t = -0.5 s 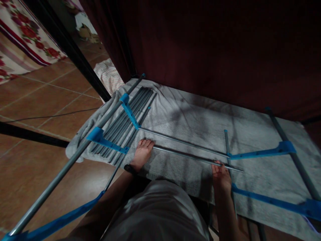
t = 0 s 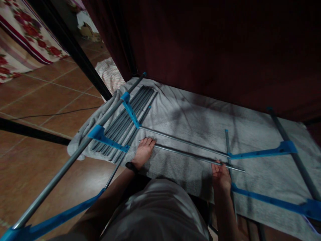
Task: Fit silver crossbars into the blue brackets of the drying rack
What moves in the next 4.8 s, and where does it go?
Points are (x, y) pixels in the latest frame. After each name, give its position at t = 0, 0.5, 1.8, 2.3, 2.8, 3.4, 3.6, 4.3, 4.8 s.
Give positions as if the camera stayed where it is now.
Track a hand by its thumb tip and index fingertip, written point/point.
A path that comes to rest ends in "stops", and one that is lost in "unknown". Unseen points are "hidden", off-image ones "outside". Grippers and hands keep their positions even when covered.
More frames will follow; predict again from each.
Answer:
silver metal crossbar: (189, 156) (189, 156) (180, 149) (181, 149) (179, 149) (178, 146) stops
left hand: (151, 146)/(156, 142) (151, 146)/(156, 142) (145, 139)/(142, 134) (148, 137)/(143, 138) (147, 140)/(146, 139) (142, 139)/(141, 138) (143, 138)/(141, 139) unknown
right hand: (222, 163)/(223, 166) (223, 163)/(223, 168) (219, 162)/(220, 166) (221, 160)/(220, 164) (221, 159)/(220, 161) (226, 156)/(223, 157) (226, 155)/(223, 159) (226, 151)/(224, 155) (226, 149)/(225, 155)

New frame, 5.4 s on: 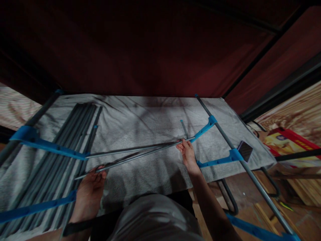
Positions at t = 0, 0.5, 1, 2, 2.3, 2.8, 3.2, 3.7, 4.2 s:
silver metal crossbar: (142, 155) (142, 155) (142, 154) (142, 151) (142, 150) (142, 151) (143, 151) (146, 149) (147, 147)
right hand: (183, 139)/(185, 143) (184, 140)/(185, 144) (195, 143)/(199, 137) (191, 144)/(197, 138) unknown

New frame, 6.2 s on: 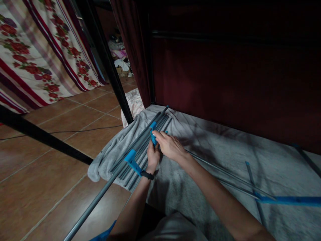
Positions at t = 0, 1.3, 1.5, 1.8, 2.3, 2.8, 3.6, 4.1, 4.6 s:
silver metal crossbar: (202, 159) (203, 165) (203, 164) (202, 165) (203, 166) (204, 167) (205, 168) (204, 168) (202, 166)
right hand: (158, 140)/(152, 134) (157, 144)/(154, 141) (157, 144)/(155, 142) (158, 146)/(155, 143) (158, 146)/(155, 145) (158, 148)/(155, 146) (161, 149)/(156, 147) (174, 156)/(170, 151) (214, 183)/(210, 172)

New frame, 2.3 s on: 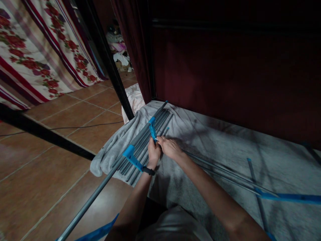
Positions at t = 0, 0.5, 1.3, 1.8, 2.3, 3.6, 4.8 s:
right hand: (159, 142)/(156, 141) (160, 144)/(157, 142) (162, 145)/(157, 143) (175, 152)/(171, 147) (215, 179)/(212, 168) (259, 193)/(266, 189) (265, 198)/(270, 195)

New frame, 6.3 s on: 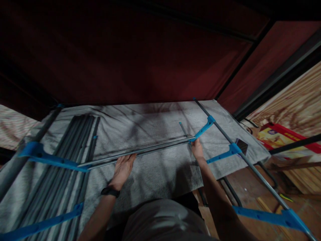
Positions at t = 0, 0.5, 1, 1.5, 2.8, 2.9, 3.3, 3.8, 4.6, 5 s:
silver metal crossbar: (145, 150) (145, 150) (145, 151) (145, 151) (145, 151) (145, 152) (145, 152) (145, 152) (151, 151) (154, 151)

